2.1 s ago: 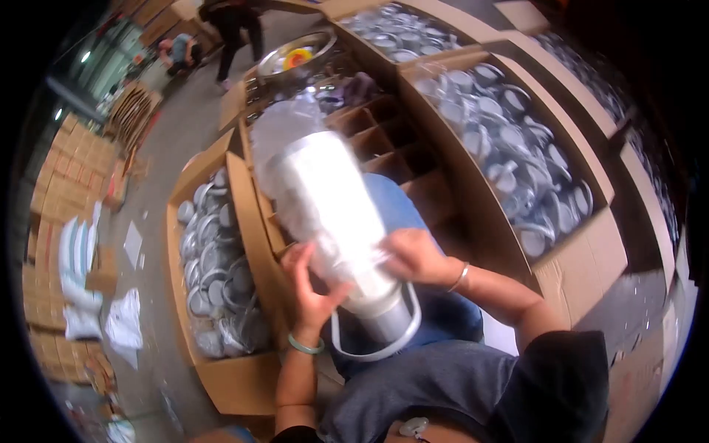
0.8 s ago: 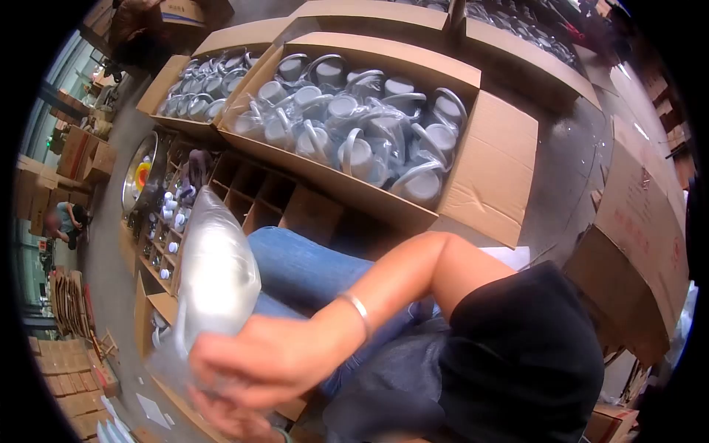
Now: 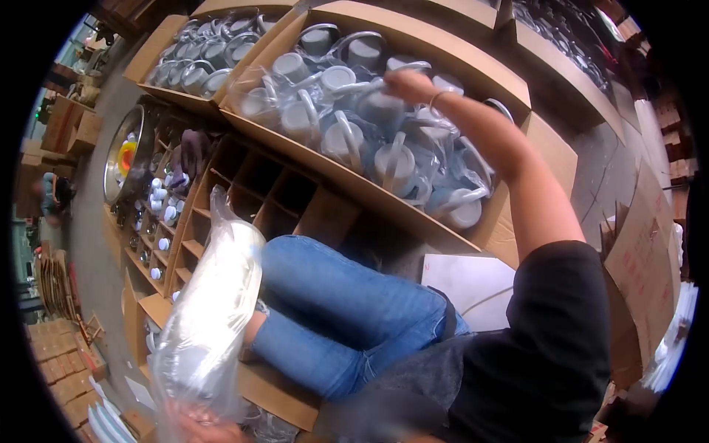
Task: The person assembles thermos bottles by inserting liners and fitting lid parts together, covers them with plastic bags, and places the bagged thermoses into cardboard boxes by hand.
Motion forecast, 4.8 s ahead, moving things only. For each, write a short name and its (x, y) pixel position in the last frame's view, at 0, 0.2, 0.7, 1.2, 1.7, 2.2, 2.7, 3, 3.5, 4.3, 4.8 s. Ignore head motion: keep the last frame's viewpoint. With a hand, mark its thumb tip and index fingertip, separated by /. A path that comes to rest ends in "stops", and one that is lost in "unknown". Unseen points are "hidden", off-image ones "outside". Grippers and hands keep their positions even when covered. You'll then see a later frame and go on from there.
white thermos: (213, 310) (202, 307) (312, 80) (345, 38) (333, 69) hidden hidden hidden hidden hidden hidden
clear plastic bag: (208, 321) (188, 320) (264, 88) (316, 29) (330, 65) hidden hidden hidden hidden hidden hidden
light blue thermos: (382, 109) (383, 76) (503, 48) (536, 107) (530, 95) (514, 94) (512, 107) (515, 110) (503, 105) (480, 109) (469, 116)
clear plastic bag: (382, 105) (383, 73) (507, 40) (546, 101) (535, 90) (516, 89) (509, 103) (513, 105) (500, 99) (474, 103) (465, 110)
left hand: (177, 411)/(192, 406) (136, 417)/(150, 409) (117, 80)/(126, 55) outside (387, 57)/(382, 55) (236, 329)/(200, 327) (227, 328)/(228, 323) (227, 325)/(229, 323) (215, 330)/(219, 330) (231, 333)/(231, 323) (236, 347)/(234, 338)
right hand: (383, 90)/(387, 83) (377, 31)/(380, 27) (576, 24)/(572, 28) (633, 126)/(629, 130) (626, 122)/(626, 113) (606, 113)/(611, 102) (587, 127)/(591, 107) (583, 125)/(587, 106) (559, 113)/(561, 88) (542, 132)/(542, 100) (527, 127)/(529, 98)

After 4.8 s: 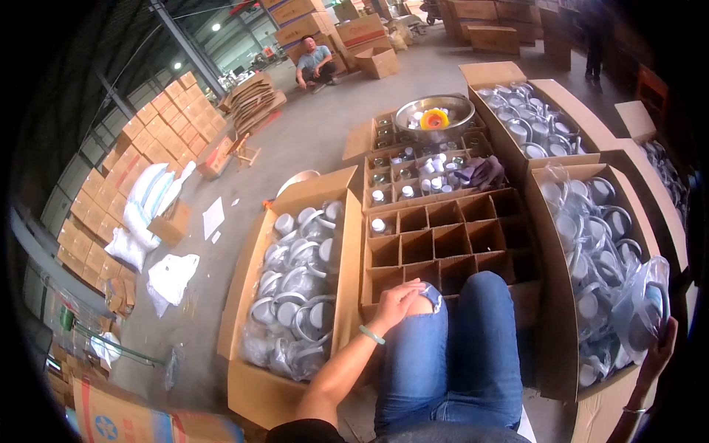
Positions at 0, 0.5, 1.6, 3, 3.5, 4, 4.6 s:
light blue thermos: (639, 310) (642, 317) (652, 322) (530, 211) (504, 215) (461, 223) (449, 308)
clear plastic bag: (640, 305) (644, 312) (652, 319) (509, 227) (494, 294) (455, 389) hidden
left hand: (417, 292)/(423, 286) (420, 294)/(423, 287) (421, 279)/(425, 278) (477, 299)/(449, 266) unknown
right hand: (657, 336)/(669, 318) (655, 351)/(669, 333) (658, 343)/(669, 331) (656, 173)/(632, 179) unknown

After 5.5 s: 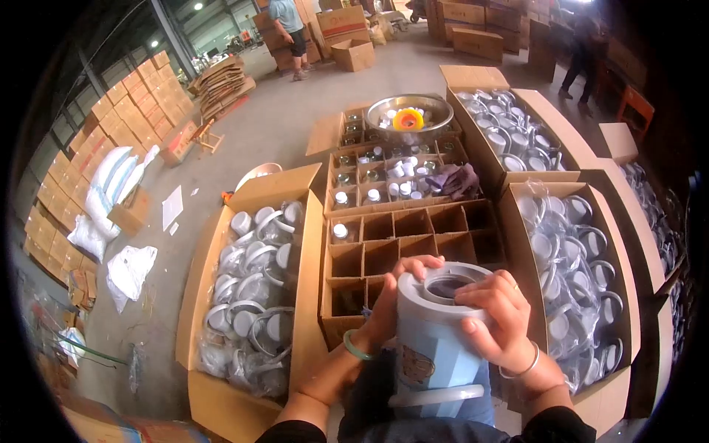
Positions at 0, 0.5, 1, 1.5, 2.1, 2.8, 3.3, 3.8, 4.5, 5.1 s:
light blue thermos: (441, 349) (444, 353) (438, 347) (434, 338) (428, 321) (431, 304) (431, 304) (431, 304) (427, 340) (430, 337)
grey round thermos base: (446, 290) (447, 296) (450, 284) (446, 266) (428, 262) (454, 237) (464, 248) (467, 241) (471, 253) (471, 253)
silvery glass thermos liner: (340, 233) (340, 233) (340, 233) (340, 233) (340, 233) hidden hidden (344, 186) (441, 187) (425, 281)
left hand: (382, 272)/(423, 277) (413, 322)/(422, 285) (430, 334)/(468, 288) (465, 312)/(465, 271) (412, 264)/(369, 226) (351, 231)/(338, 218) (345, 245)/(338, 230) (305, 170)/(299, 165) (343, 223)/(386, 205) (406, 294)/(384, 244)
right hand: (458, 323)/(464, 301) (501, 305)/(466, 300) (460, 289)/(462, 264) (466, 236)/(434, 246) (484, 222)/(444, 219) (468, 219)/(457, 221) (478, 236)/(486, 225) (457, 231)/(443, 241) (476, 192)/(453, 195) (448, 288)/(440, 278)

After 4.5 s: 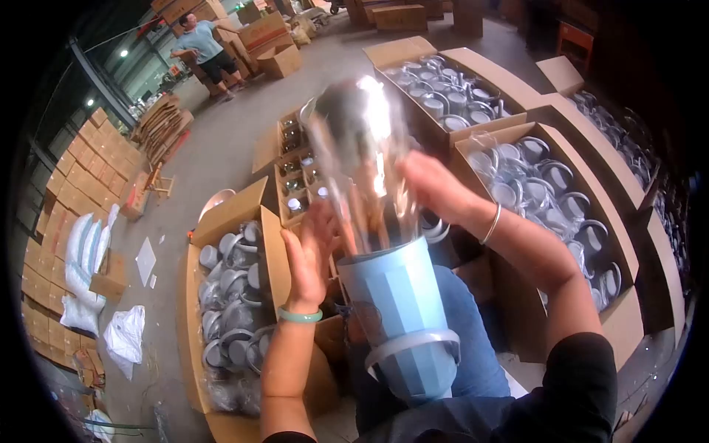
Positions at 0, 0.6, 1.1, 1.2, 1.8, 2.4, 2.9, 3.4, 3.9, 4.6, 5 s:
grey round thermos base: (432, 225) (432, 225) (432, 225) (425, 219) (338, 214) (306, 220) (298, 198) (316, 201) (318, 204) (357, 234) (373, 240)
silvery glass thermos liner: (363, 166) (375, 260) (384, 278) (384, 281) hidden hidden hidden hidden hidden hidden hidden
left hand: (279, 230)/(320, 200) (355, 283)/(328, 239) (334, 251)/(332, 239) (353, 247)/(358, 240) (357, 208)/(361, 200) (343, 206)/(352, 189) (313, 199)/(328, 185) (342, 208)/(342, 190) (346, 211)/(343, 186) (308, 230)/(352, 212) (319, 240)/(366, 226)
right hand: (400, 161)/(381, 170) (401, 265)/(395, 257) (437, 197)/(450, 200) (439, 216)/(448, 219) (387, 191)/(373, 192) (370, 165)/(351, 180) (368, 187)/(352, 176) (355, 172)/(344, 146) (347, 200)/(323, 162) (405, 232)/(381, 222) (416, 240)/(390, 230)

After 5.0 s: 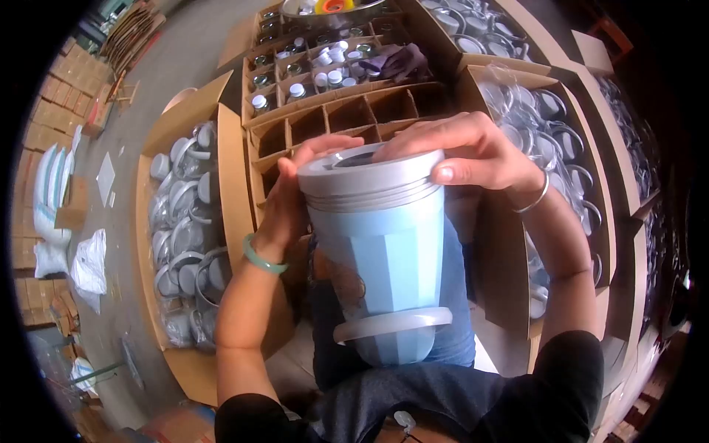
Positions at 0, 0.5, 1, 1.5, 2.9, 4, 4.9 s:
light blue thermos: (382, 271) (383, 263) (379, 266) (384, 273) (376, 278) (375, 283) (425, 414)
grey round thermos base: (371, 174) (376, 174) (371, 177) (362, 189) (358, 190) (355, 209) outside
left hand: (274, 159)/(350, 140) (285, 158)/(353, 153) (293, 159)/(350, 147) (285, 149)/(350, 156) (341, 147)/(369, 140) (336, 173)/(396, 163) outside/(495, 412)
right hand: (435, 183)/(396, 157) (450, 181)/(410, 167) (428, 123)/(370, 148) (427, 206)/(379, 172) (463, 212)/(367, 159) (390, 206)/(369, 193) (483, 432)/(499, 383)

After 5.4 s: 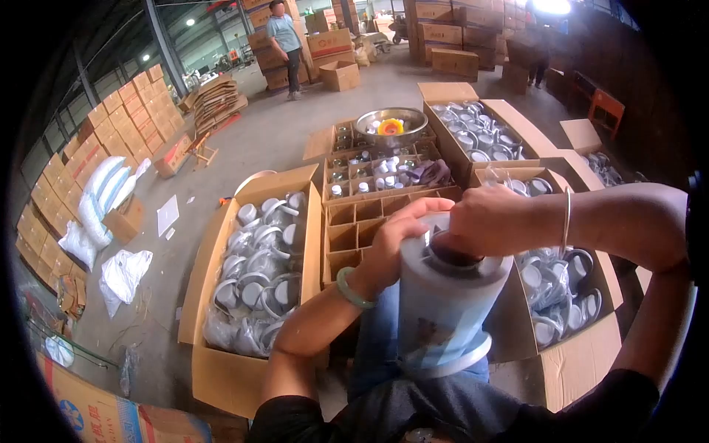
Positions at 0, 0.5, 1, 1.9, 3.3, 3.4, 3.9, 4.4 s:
light blue thermos: (445, 305) (439, 300) (447, 292) (443, 284) (446, 285) (443, 281) (402, 281) (398, 250)
grey round thermos base: (455, 253) (443, 251) (459, 255) (446, 246) (455, 222) (449, 220) (360, 256) (368, 240)
left hand: (426, 221)/(452, 203) (417, 218)/(448, 204) (430, 218)/(454, 205) (421, 211)/(447, 203) (428, 212)/(431, 209) (423, 205)/(433, 202) (358, 228)/(363, 219) (356, 217)/(369, 211)
right hand: (440, 251)/(459, 240) (441, 252)/(474, 245) (449, 241)/(467, 230) (461, 241)/(438, 229) (453, 225)/(464, 213) (437, 222)/(447, 216) (536, 245)/(536, 231) (416, 256)/(418, 252)

